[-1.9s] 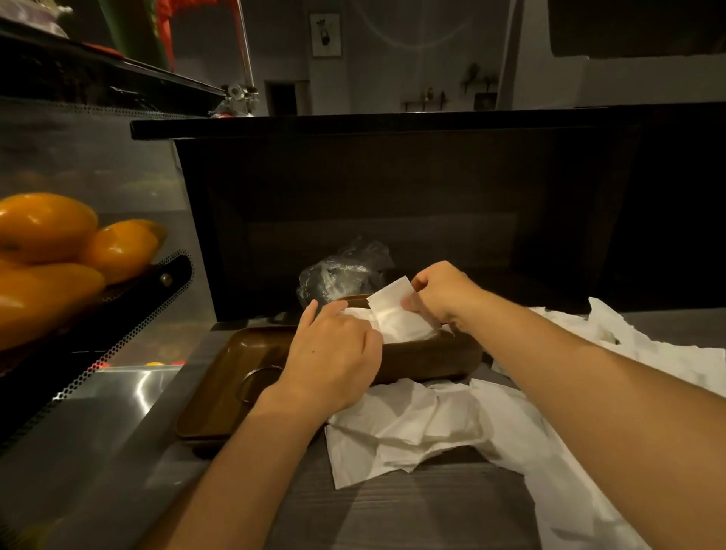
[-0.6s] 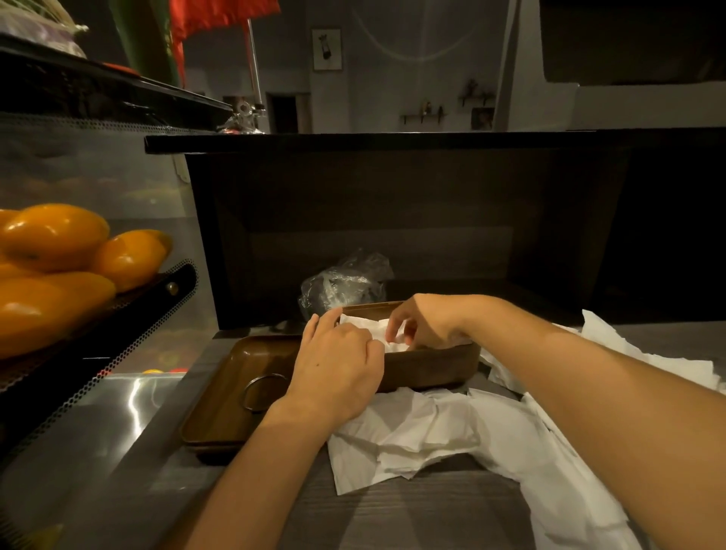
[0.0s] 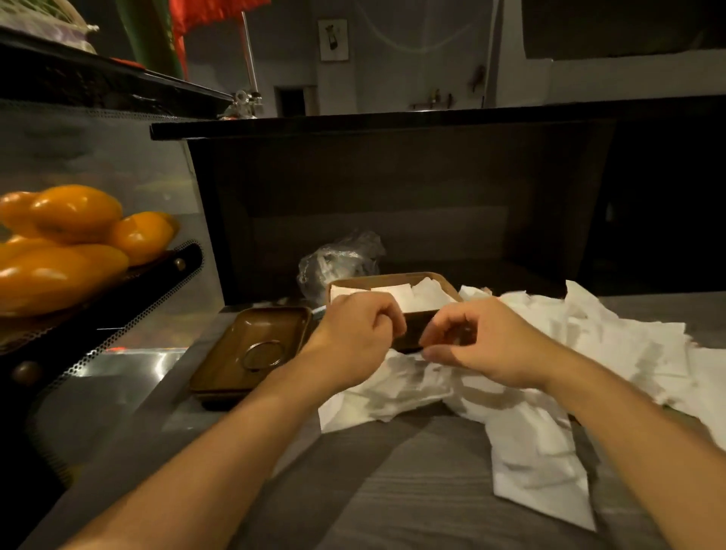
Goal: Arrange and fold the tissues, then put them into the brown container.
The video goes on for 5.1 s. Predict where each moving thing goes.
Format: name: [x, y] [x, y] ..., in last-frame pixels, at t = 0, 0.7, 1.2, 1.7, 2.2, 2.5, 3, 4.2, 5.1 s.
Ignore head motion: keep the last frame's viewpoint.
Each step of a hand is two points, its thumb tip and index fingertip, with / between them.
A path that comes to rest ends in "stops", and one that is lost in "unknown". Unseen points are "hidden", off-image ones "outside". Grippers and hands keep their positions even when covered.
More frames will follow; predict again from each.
small stack of white tissues: [399, 376] [399, 376] [396, 382] [401, 379] [415, 337] [422, 345] [411, 323] [408, 343] [356, 310]
left hand: [381, 311]/[405, 329] [367, 350]/[395, 347] [405, 397]/[411, 365] [400, 384]/[409, 371] [390, 333]/[400, 341] [427, 331]/[436, 327] [385, 301]/[415, 301] [433, 351]/[452, 325] [373, 297]/[374, 299]
right hand: [419, 355]/[417, 345] [383, 378]/[375, 375] [401, 376]/[389, 373] [398, 379]/[398, 377] [407, 363]/[406, 330] [431, 314]/[412, 296] [445, 279]/[436, 282] [419, 303]/[415, 296] [414, 378]/[408, 373]

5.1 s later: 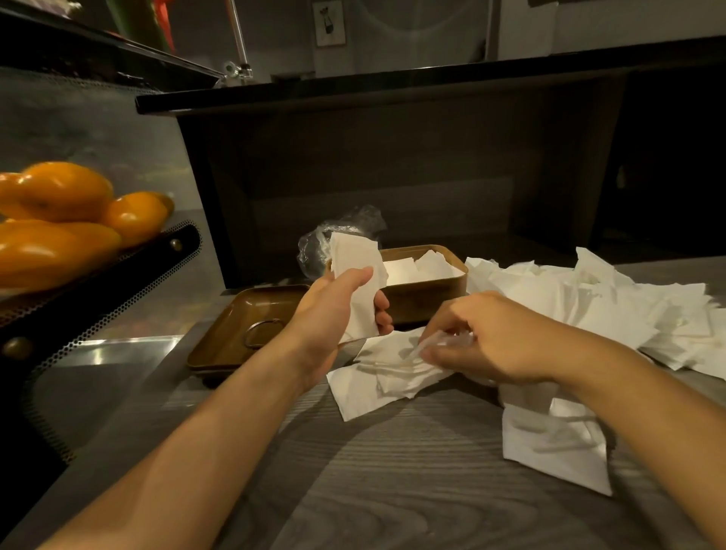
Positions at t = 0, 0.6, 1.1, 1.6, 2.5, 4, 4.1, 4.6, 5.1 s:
small stack of white tissues: [357, 284] [359, 283] [406, 330] [411, 332] [414, 326] [430, 303] [433, 315] [455, 257] [432, 247]
left hand: [373, 265]/[374, 269] [371, 267]/[373, 275] [392, 266]/[425, 281] [391, 257]/[467, 313] [388, 258]/[431, 274] [427, 307]/[418, 301] [445, 315]/[442, 286] [400, 257]/[400, 261] [363, 270]/[372, 284]
right hand: [418, 347]/[412, 343] [426, 310]/[425, 324] [423, 293]/[413, 287] [418, 286]/[414, 274] [423, 292]/[415, 284] [428, 281]/[427, 271] [424, 292]/[418, 278] [465, 237]/[465, 230] [425, 228]/[434, 213]

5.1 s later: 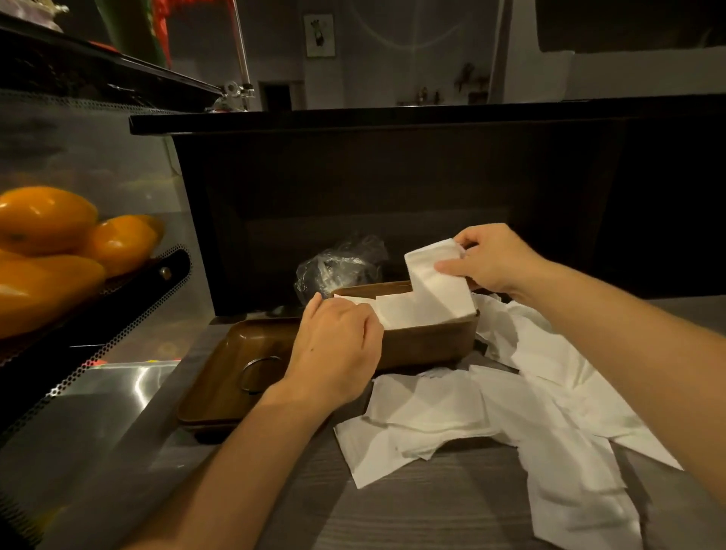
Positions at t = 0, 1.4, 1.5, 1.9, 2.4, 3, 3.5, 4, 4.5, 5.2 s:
small stack of white tissues: [439, 284] [426, 309] stops
small stack of white tissues: [425, 399] [425, 399] [425, 399] [425, 399] [438, 401] [429, 403] [417, 357] [422, 381] [358, 312] [406, 371]
left hand: [371, 310]/[378, 322] [381, 311]/[382, 340] [375, 304]/[374, 298] [437, 391]/[446, 392] [446, 432]/[444, 407] [431, 406]/[441, 402] [452, 385]/[436, 368] [479, 392]/[497, 382] [394, 320]/[407, 303] [415, 306]/[442, 330]
right hand: [433, 264]/[442, 248] [419, 296]/[415, 288] [418, 289]/[419, 288] [450, 429]/[431, 395] [474, 436]/[443, 397] [455, 411]/[439, 395] [450, 358]/[438, 355] [449, 340]/[439, 327] [452, 422]/[438, 400] [464, 364]/[446, 336]

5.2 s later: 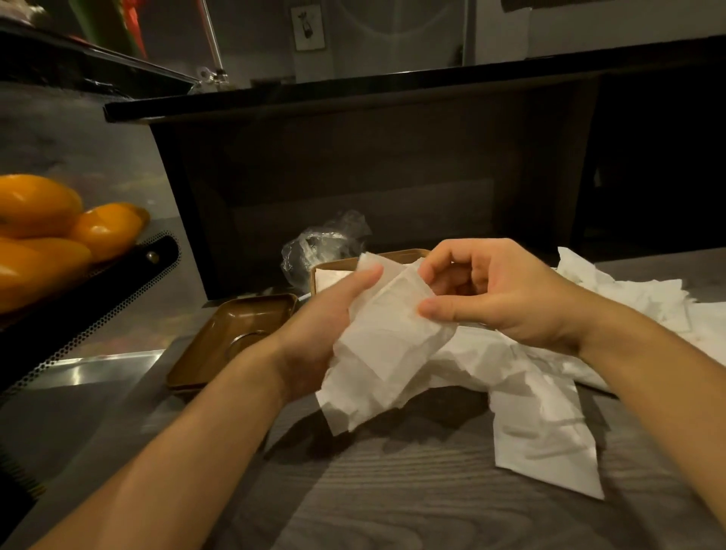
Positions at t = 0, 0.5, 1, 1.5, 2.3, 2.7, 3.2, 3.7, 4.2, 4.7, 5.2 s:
small stack of white tissues: [386, 335] [396, 358] [378, 303] [376, 294] [405, 306] [404, 321] [426, 267] [374, 244] [341, 277] [342, 283] [371, 280]
left hand: [380, 262]/[409, 285] [404, 274]/[452, 330] [367, 263]/[406, 270] [367, 253]/[395, 260] [390, 308]/[397, 280] [405, 329]/[409, 312] [404, 304]/[409, 298] [310, 273]/[322, 264] [316, 270]/[325, 269] [328, 277]/[334, 286] [303, 263]/[313, 250]
right hand: [424, 311]/[410, 289] [416, 306]/[410, 299] [389, 302]/[400, 330] [383, 323]/[400, 338] [426, 314]/[419, 299] [419, 317]/[412, 312] [430, 262]/[427, 250] [378, 239]/[375, 230] [339, 279]/[351, 278] [342, 294]/[327, 273] [378, 230]/[380, 238]

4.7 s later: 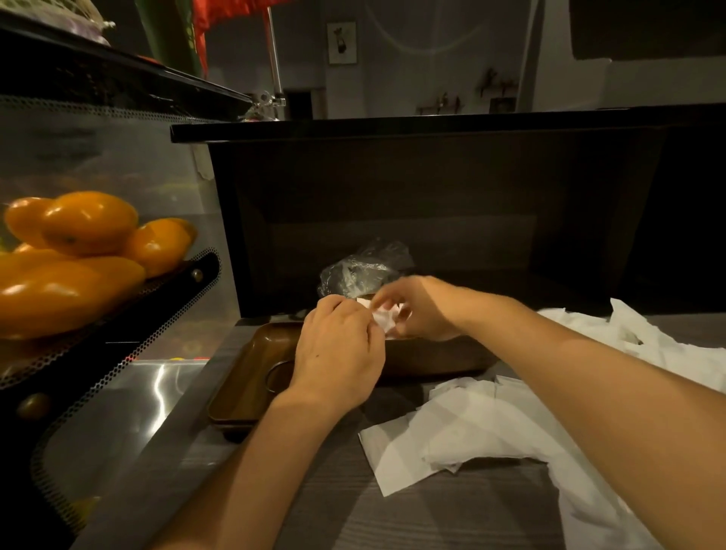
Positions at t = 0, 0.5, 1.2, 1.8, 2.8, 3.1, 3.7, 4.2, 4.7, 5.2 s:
small stack of white tissues: [383, 316] [415, 319] [415, 319] [415, 319] [415, 319] [415, 319] [415, 319] [415, 319] hidden hidden
bunch of white tissues: [476, 423] [476, 423] [451, 432] [457, 361] [455, 384] [438, 372] [459, 386] [459, 401] [473, 382] [404, 351]
left hand: [376, 314]/[379, 322] [354, 300]/[366, 288] [417, 381]/[453, 394] [439, 318]/[457, 342] [438, 312]/[434, 314] [397, 291]/[399, 295] [441, 320]/[458, 342] [463, 359]/[475, 373] [500, 372]/[483, 340] [417, 360]/[445, 328]
right hand: [384, 330]/[369, 305] [430, 270]/[432, 279] [467, 455]/[438, 423] [465, 372]/[457, 368] [450, 393]/[446, 351] [462, 402]/[449, 364] [454, 361]/[451, 366] [451, 365]/[467, 363] [487, 332]/[477, 326] [498, 392]/[481, 386]

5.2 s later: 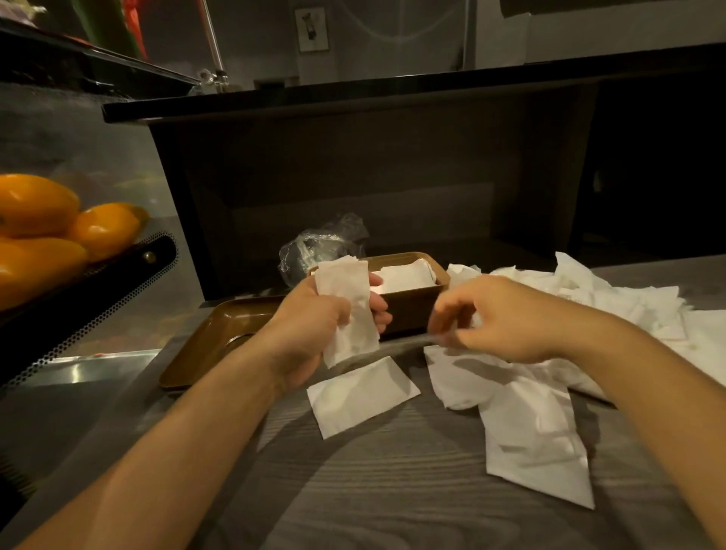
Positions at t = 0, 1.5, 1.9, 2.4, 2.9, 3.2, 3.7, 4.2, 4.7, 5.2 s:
bunch of white tissues: [347, 310] [341, 297] [342, 314] [387, 339] [386, 350] [383, 336] [390, 360] [412, 350] [401, 348] [394, 341]
loose white tissues: [463, 378] [365, 412] [399, 378] [395, 344] [393, 354] [384, 334] [391, 359] [414, 351] [406, 352] [397, 345]
crumpled white tissues: [537, 442] [537, 442] [537, 442] [537, 442] [537, 442] [537, 442] [537, 442] [537, 442] [534, 451] [494, 366]
left hand: [359, 316]/[382, 283] [349, 288]/[366, 275] [358, 275]/[382, 286] [361, 254]/[427, 287] [361, 258]/[424, 303] [360, 259]/[429, 294] [406, 361]/[433, 309] [420, 337]/[428, 313] [397, 335]/[399, 301] [389, 335]/[384, 303]
right hand: [439, 341]/[423, 337] [372, 374]/[394, 362] [398, 335]/[388, 329] [383, 305]/[385, 278] [372, 315]/[378, 296] [385, 281]/[383, 288] [379, 314]/[381, 288] [412, 301]/[416, 282] [527, 470]/[477, 386] [488, 345]/[483, 309]

